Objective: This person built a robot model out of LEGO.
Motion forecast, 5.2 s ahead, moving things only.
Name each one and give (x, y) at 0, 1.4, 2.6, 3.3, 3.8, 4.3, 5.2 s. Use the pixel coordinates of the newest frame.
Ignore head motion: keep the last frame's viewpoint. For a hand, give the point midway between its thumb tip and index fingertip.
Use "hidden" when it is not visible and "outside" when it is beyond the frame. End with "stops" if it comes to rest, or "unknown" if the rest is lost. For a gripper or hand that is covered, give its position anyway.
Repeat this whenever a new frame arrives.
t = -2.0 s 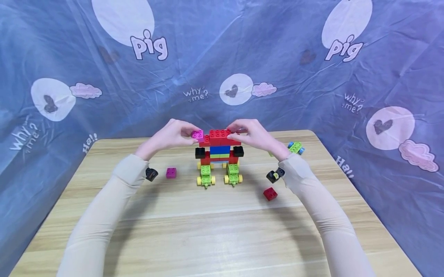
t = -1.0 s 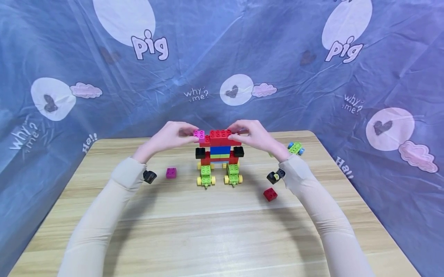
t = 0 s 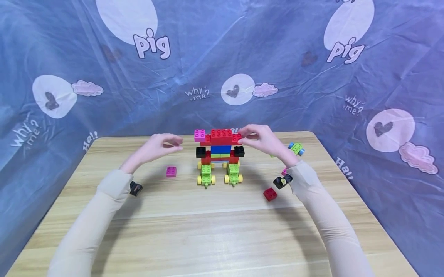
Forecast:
pink square LEGO brick: (171, 172) (171, 171) (181, 135) (187, 128) (192, 129) stops
left hand: (185, 146) (173, 173) (182, 137) (190, 129) (193, 129) stops
right hand: (243, 139) (242, 138) (242, 139) (243, 139) (243, 138) (243, 138) (225, 131)

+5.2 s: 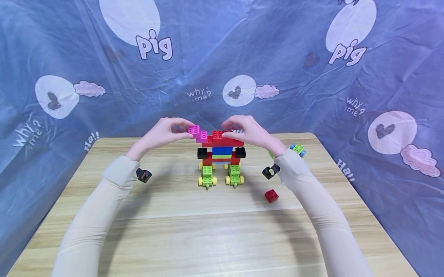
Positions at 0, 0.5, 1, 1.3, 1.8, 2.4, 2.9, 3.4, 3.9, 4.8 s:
right hand: (226, 132) (214, 134) (207, 136) stops

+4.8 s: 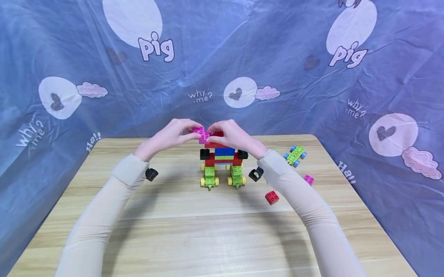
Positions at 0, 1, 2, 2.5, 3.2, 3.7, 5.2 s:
pink square LEGO brick: (309, 180) (309, 180) (309, 180) (309, 180) (309, 180) (309, 180) (286, 145)
right hand: (209, 138) (210, 137) (225, 130) (258, 134) (298, 156) (311, 173) (289, 145)

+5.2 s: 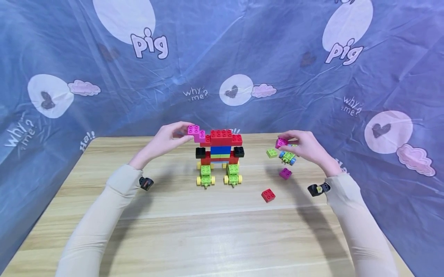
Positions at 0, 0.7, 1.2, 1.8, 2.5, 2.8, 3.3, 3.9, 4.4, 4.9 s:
pink square LEGO brick: (282, 143) (260, 133) (248, 133) (244, 134) stops
right hand: (285, 143) (263, 133) (251, 134) (246, 136) stops

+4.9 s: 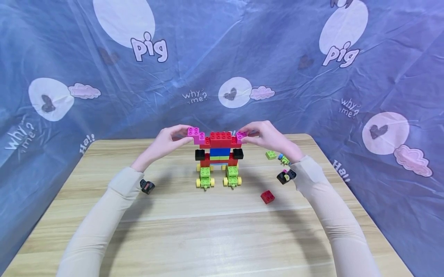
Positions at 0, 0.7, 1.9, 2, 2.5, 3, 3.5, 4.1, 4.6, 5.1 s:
pink square LEGO brick: (286, 172) (286, 172) (286, 172) (286, 172) (285, 175) (285, 174) (283, 169) (278, 155) (271, 142) (266, 135)
right hand: (244, 137) (245, 137) (288, 163) (290, 166) (292, 175) (292, 176) (290, 171) (285, 155) (277, 144) (273, 136)

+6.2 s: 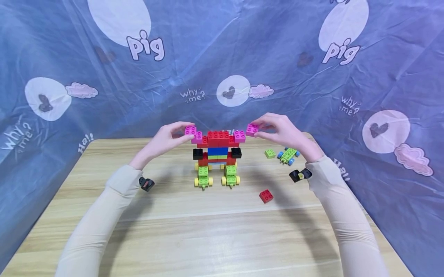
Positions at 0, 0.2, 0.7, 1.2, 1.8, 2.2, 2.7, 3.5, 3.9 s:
left hand: (197, 131) (199, 129) (213, 124) (225, 129) (238, 134) (242, 136) stops

